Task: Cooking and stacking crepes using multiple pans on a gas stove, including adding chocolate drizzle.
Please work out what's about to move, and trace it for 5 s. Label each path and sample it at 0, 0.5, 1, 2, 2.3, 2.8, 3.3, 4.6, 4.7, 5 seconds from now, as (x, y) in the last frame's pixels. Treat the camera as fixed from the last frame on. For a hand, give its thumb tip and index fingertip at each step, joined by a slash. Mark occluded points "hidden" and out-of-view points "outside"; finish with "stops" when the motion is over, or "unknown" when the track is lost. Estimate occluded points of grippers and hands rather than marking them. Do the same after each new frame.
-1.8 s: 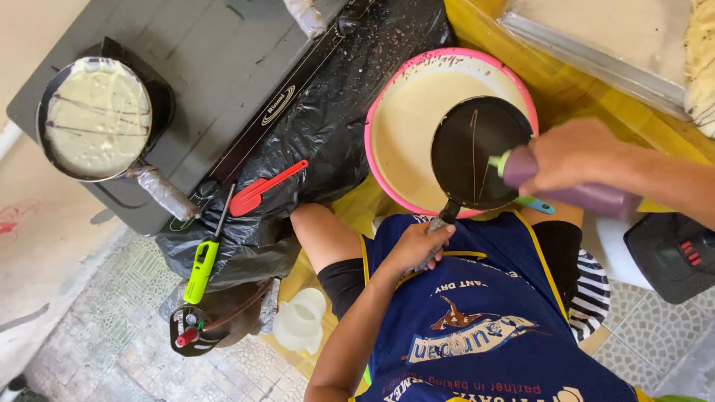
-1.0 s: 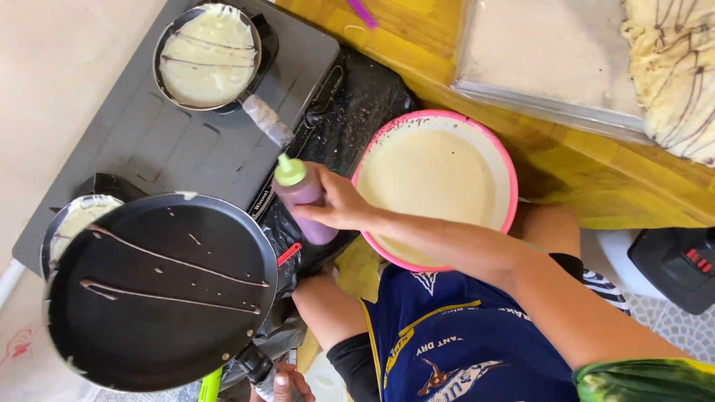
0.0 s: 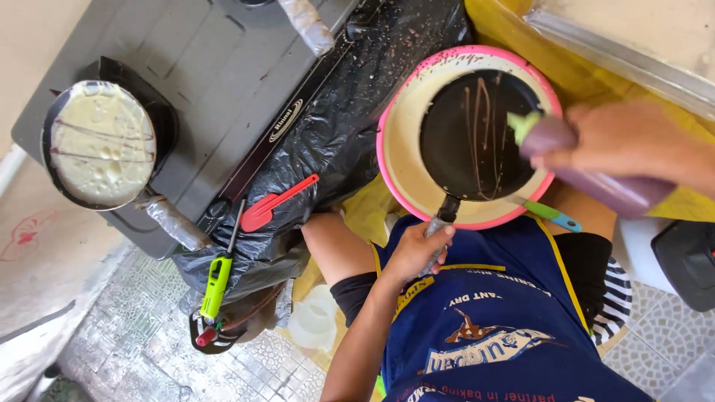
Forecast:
small black frying pan with wrapped handle: (483, 136) (140, 198) (440, 151) (474, 133) (440, 124) (456, 78) (531, 163) (490, 151) (497, 149) (484, 138)
chocolate squeeze bottle with green cap: (592, 164) (311, 135) stops
ladle with green handle: (538, 209) (538, 209) (526, 201) (561, 155) (570, 113) (570, 152) (573, 147) (528, 197) (524, 197) (534, 202)
left hand: (453, 227)/(445, 246) (264, 308)/(290, 309) (420, 241)/(406, 262) (431, 190)/(430, 215) (405, 187)/(416, 214) (456, 196)/(458, 208) (490, 211)/(472, 233) (428, 219)/(406, 231) (430, 219)/(408, 232) (422, 213)/(400, 223)
right hand: (537, 159)/(571, 142) (309, 164)/(311, 114) (541, 203)/(540, 201) (619, 187)/(620, 162) (624, 155)/(637, 130) (653, 212)/(663, 179) (633, 194)/(641, 168) (568, 221)/(556, 212) (559, 218)/(548, 213) (539, 206)/(555, 208)

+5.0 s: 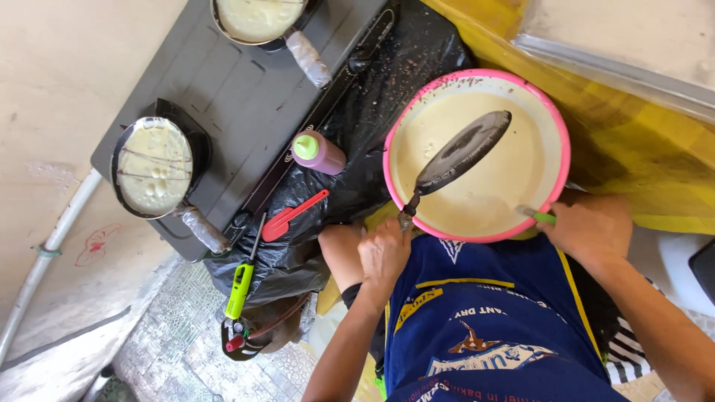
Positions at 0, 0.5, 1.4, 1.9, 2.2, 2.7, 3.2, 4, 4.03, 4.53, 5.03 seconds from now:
small black frying pan with wrapped handle: (463, 152) (436, 165) outside outside outside stops
small black frying pan with wrapped handle: (260, 16) outside (618, 32) outside outside outside outside outside outside outside outside
ladle with green handle: (534, 214) (549, 218) stops
crepe with chocolate stripes: (260, 16) outside (613, 29) outside outside outside outside outside outside outside outside
left hand: (414, 223)/(393, 233) (429, 238)/(417, 255) (305, 33)/(324, 48) (295, 36)/(329, 46) (385, 124)/(402, 151) (468, 204)/(459, 218) (586, 140)/(560, 134) outside outside outside outside
right hand: (530, 217)/(550, 219) (322, 47)/(327, 60) (659, 170)/(614, 170) outside outside outside (590, 106)/(526, 131) outside outside outside unknown

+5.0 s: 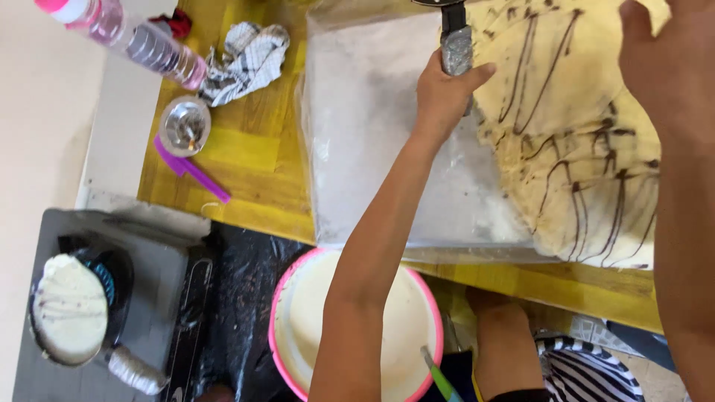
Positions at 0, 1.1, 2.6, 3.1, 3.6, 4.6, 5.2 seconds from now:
small black frying pan with wrapped handle: (447, 6) outside outside outside outside outside outside
chocolate squeeze bottle with green cap: (218, 394) (269, 372) outside outside stops
left hand: (488, 74)/(469, 61) outside outside outside outside outside outside

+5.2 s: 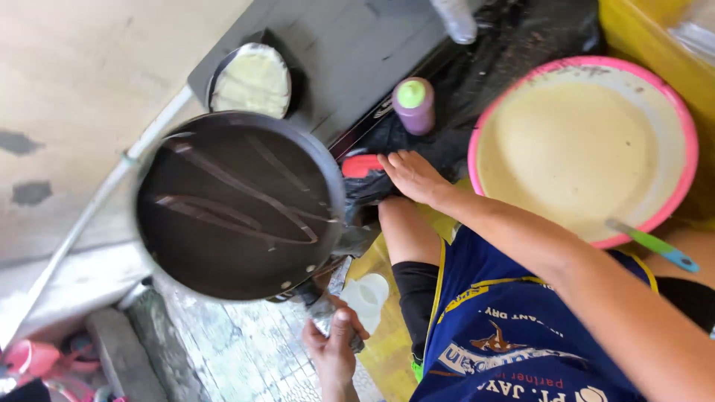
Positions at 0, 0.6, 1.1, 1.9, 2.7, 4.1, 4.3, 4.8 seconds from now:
small black frying pan with wrapped handle: (239, 207) (498, 171) (531, 132) (544, 121) (624, 161) (591, 151) (584, 155) (557, 145)
ladle with green handle: (648, 241) (640, 215) (699, 187) (683, 123) (704, 161) (634, 225) (627, 232) (621, 234)
left hand: (346, 307)/(348, 301) (470, 251)/(456, 267) (483, 205)/(456, 211) (497, 190)/(499, 211) (574, 195)/(549, 218) (502, 208)/(476, 213) (498, 209)/(474, 211) (493, 212)/(466, 213)
right hand: (396, 174)/(381, 157) (676, 242)/(675, 245) outside outside outside (679, 263)/(670, 261) (662, 260)/(652, 242) (614, 243)/(640, 216)

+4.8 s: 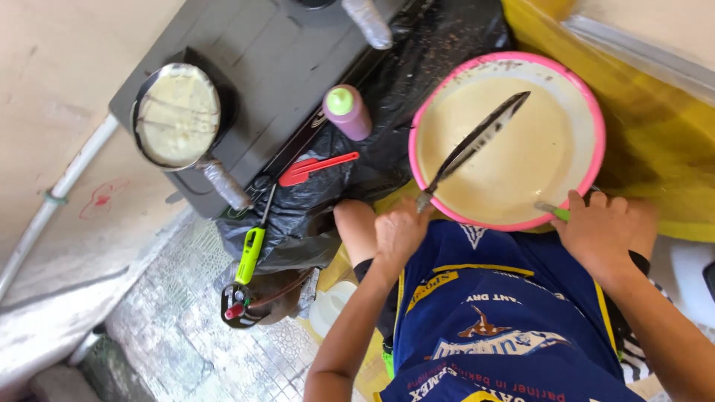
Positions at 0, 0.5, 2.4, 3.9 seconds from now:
small black frying pan with wrapped handle: (483, 136) (489, 154) (188, 110) (188, 110)
small black frying pan with wrapped handle: (177, 116) (175, 117) outside (454, 175)
chocolate squeeze bottle with green cap: (347, 112) (347, 112) (347, 112) (532, 201)
ladle with green handle: (552, 210) (580, 219) stops
crepe with chocolate stripes: (179, 116) (174, 116) outside hidden
left hand: (436, 206)/(413, 210) (448, 249)/(448, 260) unknown
right hand: (546, 220)/(563, 192) (215, 176)/(236, 186) outside (506, 219)/(513, 175)

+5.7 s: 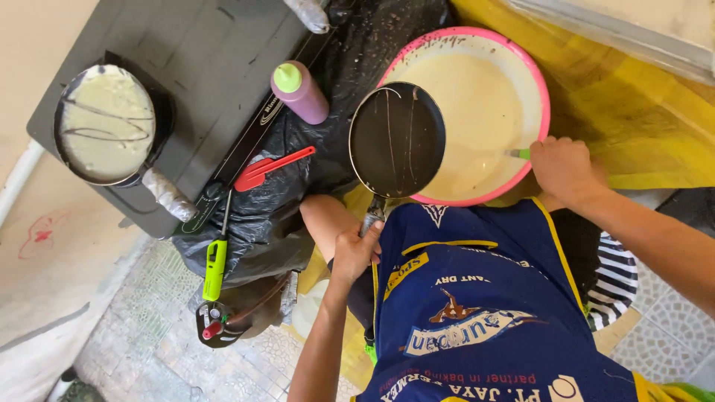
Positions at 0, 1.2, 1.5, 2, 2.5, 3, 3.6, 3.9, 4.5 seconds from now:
small black frying pan with wrapped handle: (397, 140) (414, 90) (428, 88) (502, 100) (516, 105) (528, 96) (466, 97) (455, 116) (442, 117)
ladle with green handle: (518, 153) (528, 69) (526, 78) (546, 95) (586, 90) (607, 86) (533, 158) (523, 173) (523, 174)
left hand: (380, 222)/(374, 246) (393, 155)/(400, 182) (419, 181)/(433, 199) (453, 147)/(451, 178) (464, 188)/(452, 205) (473, 195)/(467, 212) (405, 182)/(373, 196) (399, 185)/(379, 196) (396, 185)/(376, 195)
right hand: (552, 161)/(549, 162) (612, 114)/(610, 85) (621, 122)/(612, 93) (623, 146)/(624, 110) (648, 151)/(658, 113) (685, 154)/(696, 108) (583, 184)/(576, 185) (556, 192)/(544, 182) (539, 175)/(542, 159)

